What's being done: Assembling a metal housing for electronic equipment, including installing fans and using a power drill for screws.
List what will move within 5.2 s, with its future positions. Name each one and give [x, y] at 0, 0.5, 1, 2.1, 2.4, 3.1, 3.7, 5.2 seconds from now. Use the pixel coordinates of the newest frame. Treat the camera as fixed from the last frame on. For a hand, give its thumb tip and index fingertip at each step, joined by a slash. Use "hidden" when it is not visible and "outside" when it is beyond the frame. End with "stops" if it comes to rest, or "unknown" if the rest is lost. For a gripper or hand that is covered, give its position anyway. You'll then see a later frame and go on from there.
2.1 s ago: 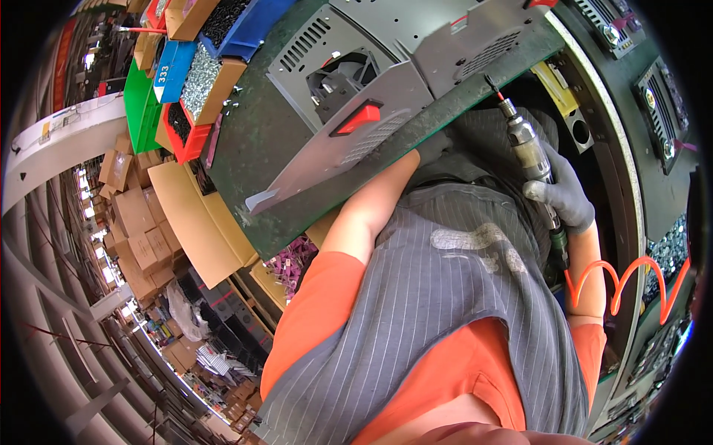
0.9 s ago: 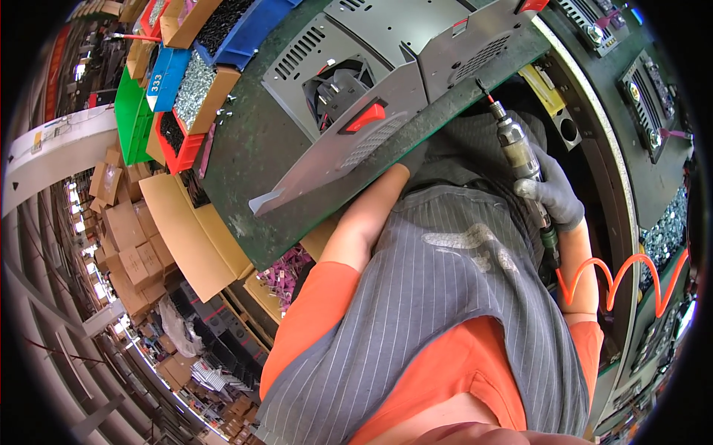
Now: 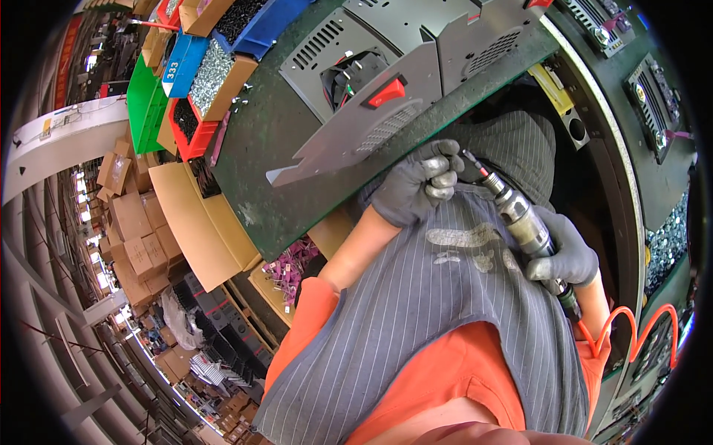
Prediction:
pneumatic screwdriver with orange coiled hose: [526, 226] [503, 237] [510, 209] [552, 180] [555, 169] [566, 178] [556, 162] [455, 225]
gray metal housing with red switch: [359, 95] [359, 95] [367, 96] [398, 90] [396, 83] [399, 91] [391, 89] [388, 74]
black cooling fan: [351, 78] [351, 78] [351, 78] [371, 66] [427, 105] [435, 94] [421, 108] hidden
left hand: [438, 159]/[455, 146] [426, 153]/[449, 157] [382, 181]/[366, 174] [374, 60]/[370, 61] [433, 86]/[436, 95] [437, 71]/[441, 89] [438, 72]/[445, 81] [363, 162]/[389, 152]
right hand: [538, 274]/[515, 216] [511, 293]/[490, 224] [515, 263]/[499, 203] [556, 244]/[544, 177] [560, 234]/[548, 161] [568, 235]/[558, 172] [556, 222]/[547, 155] [462, 276]/[448, 217]

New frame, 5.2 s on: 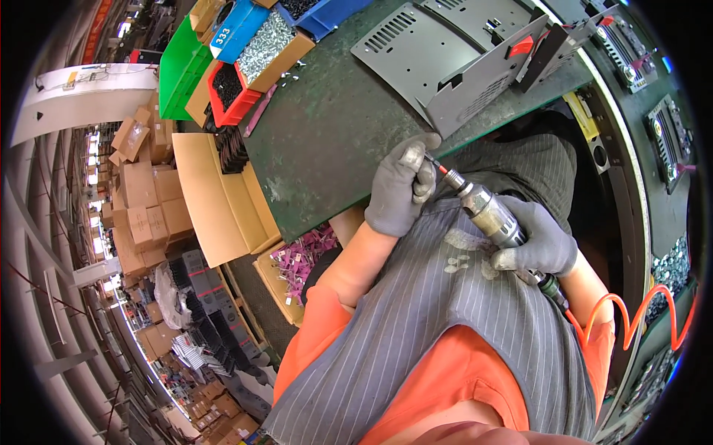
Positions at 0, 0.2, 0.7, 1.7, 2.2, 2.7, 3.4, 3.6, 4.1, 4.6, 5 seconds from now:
pneumatic screwdriver with orange coiled hose: [494, 219] [541, 220] [565, 205] [546, 183] [498, 187] [499, 192] [539, 193] [537, 186] [533, 175] [522, 199] [534, 206]
left hand: [415, 145]/[438, 142] [427, 159]/[446, 146] [458, 133]/[449, 124] [439, 137]/[442, 117] [392, 122]/[407, 108] [401, 145]/[417, 142] [418, 152]/[431, 160] [411, 108]/[419, 110] [398, 107]/[412, 109] [430, 140]/[438, 171] [447, 146]/[445, 163]
right hand: [497, 268]/[485, 212] [524, 285]/[504, 214] [537, 272]/[522, 210] [524, 260]/[511, 197] [499, 262]/[485, 203] [501, 266]/[483, 209] [515, 260]/[504, 205] [512, 244]/[506, 196] [510, 237]/[504, 193] [511, 274]/[497, 211] [520, 277]/[498, 221]

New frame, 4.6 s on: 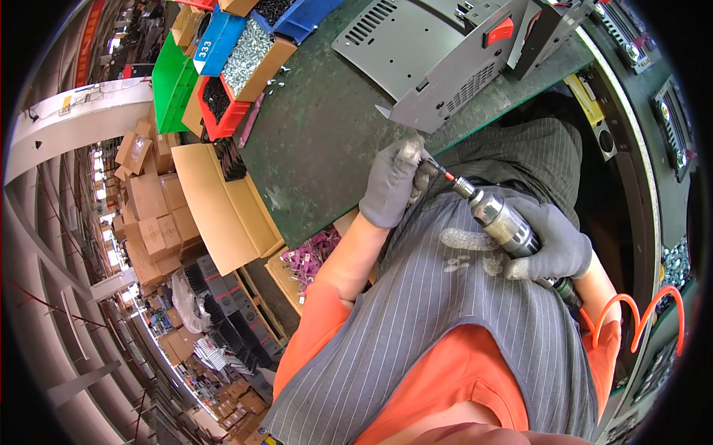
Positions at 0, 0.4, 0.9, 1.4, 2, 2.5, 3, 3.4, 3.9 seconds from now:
pneumatic screwdriver with orange coiled hose: [505, 225] [522, 226] [580, 182] [586, 140] [593, 136] [627, 165] [665, 180] [652, 154] [652, 154]
gray metal housing with red switch: [429, 65] [429, 65] [429, 65] [420, 75] [419, 74] [419, 74] [419, 74] [421, 69] [309, 148]
gray metal housing with red switch: [540, 31] [540, 31] [540, 31] [540, 31] [540, 31] [540, 31] [540, 31] [540, 31] [501, 16]
left hand: [419, 142]/[432, 172] [438, 147]/[439, 162] [448, 172]/[438, 176] [432, 67]/[439, 65] [386, 13]/[398, 17] outside [282, 16]/outside [446, 142]/[422, 98] [234, 174]/[244, 145]
right hand: [509, 279]/[496, 210] [518, 282]/[498, 220] [543, 245]/[536, 188] [545, 204]/[534, 156] [551, 205]/[539, 155] [590, 232]/[582, 186] [626, 175]/[616, 184] [599, 165]/[582, 160] [585, 31]/[575, 12]

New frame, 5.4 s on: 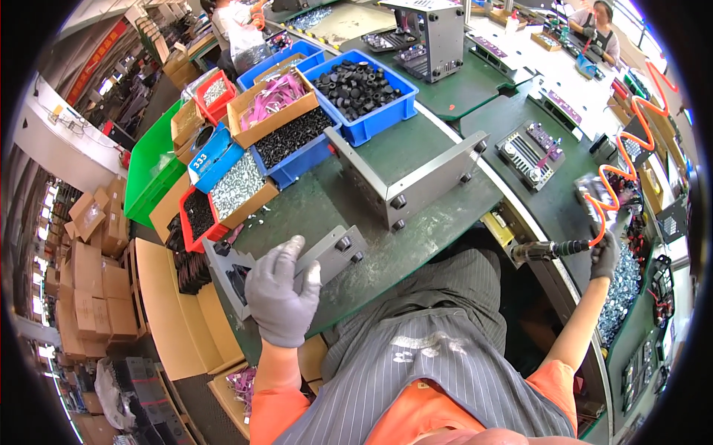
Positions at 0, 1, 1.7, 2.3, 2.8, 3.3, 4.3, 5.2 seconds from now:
gray metal housing with red switch: [423, 178] [423, 178] [423, 178] [419, 184] [422, 185] [422, 179] [410, 187] [410, 187]
vented front panel with purple circuit board: [602, 200] [327, 197] [315, 191] stops
vented front panel with purple circuit board: [530, 155] [530, 155] [530, 155] [529, 123] [431, 122] [424, 117] [431, 123] [431, 123]
left hand: [317, 265]/[302, 241] [306, 270]/[292, 257] [331, 236]/[324, 195] [404, 195]/[402, 167] [406, 200]/[388, 183] [405, 196]/[388, 183] [558, 341]/[554, 328] [207, 206]/[204, 201]
right hand: [609, 229]/[604, 229] [343, 199]/[326, 173] [560, 153]/[582, 160] [544, 125]/[551, 116] [442, 131]/[447, 120] [442, 129]/[436, 124] [597, 267]/[596, 280] [553, 184]/[544, 192]

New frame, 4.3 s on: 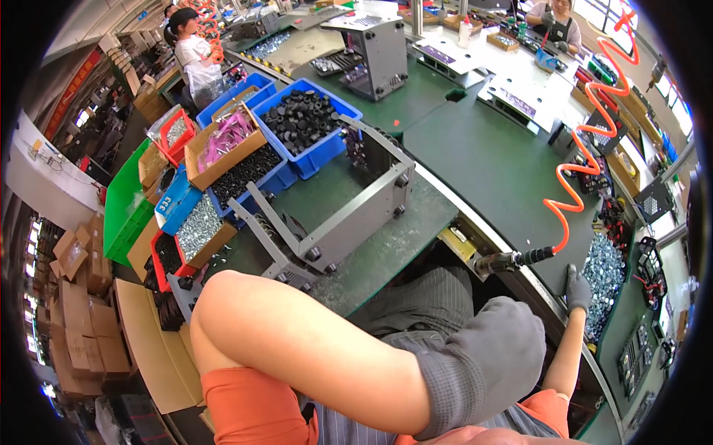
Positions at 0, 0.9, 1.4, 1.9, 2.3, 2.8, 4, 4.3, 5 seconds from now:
pneumatic screwdriver with orange coiled hose: [501, 263] [501, 263] [477, 274] [478, 292] [471, 295] [414, 304] [453, 290] [458, 280] [461, 220]
left hand: [515, 365]/[511, 351] [167, 253]/[166, 248] [191, 259]/[184, 254] [181, 260]/[187, 254] [158, 256]/[160, 251] [127, 224]/[129, 209] [387, 238]/[397, 251] [402, 245]/[403, 253] [388, 204]/[365, 193]
right hand: [574, 266]/[575, 278] [518, 189]/[511, 197] [512, 237]/[514, 239] [501, 286]/[494, 262] [510, 272]/[496, 263] [495, 319]/[477, 288] [459, 333]/[434, 302] [462, 326]/[441, 293] [456, 258]/[448, 242]

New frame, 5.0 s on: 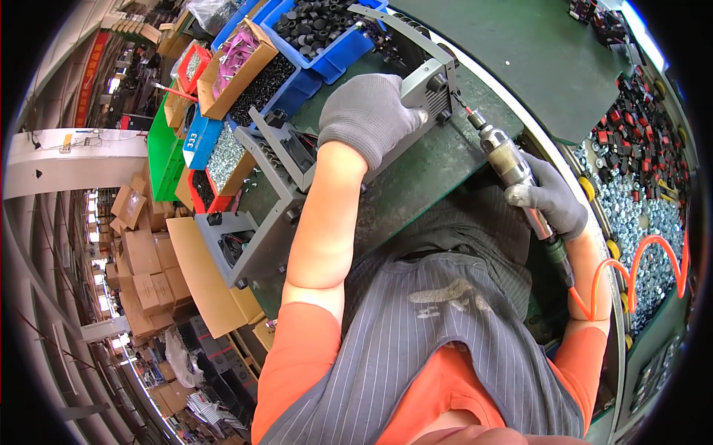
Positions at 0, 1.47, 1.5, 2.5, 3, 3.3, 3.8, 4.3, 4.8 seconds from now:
pneumatic screwdriver with orange coiled hose: [510, 167] [494, 232] [495, 232] [521, 154] [522, 157] [514, 219] [498, 246] [479, 251] [496, 206]
left hand: [424, 114]/[396, 100] [415, 155]/[439, 155] [416, 155]/[441, 156] [418, 69]/[394, 82] [445, 117]/[440, 104] [421, 176]/[440, 169] [421, 180]/[439, 164] [402, 165]/[429, 171] [435, 200]/[438, 179]
right hand: [509, 197]/[505, 168] [492, 283]/[489, 226] [493, 284]/[488, 225] [527, 194]/[509, 153] [517, 201]/[514, 152] [512, 268]/[510, 207] [497, 296]/[491, 235] [481, 298]/[474, 240] [497, 250]/[506, 179]

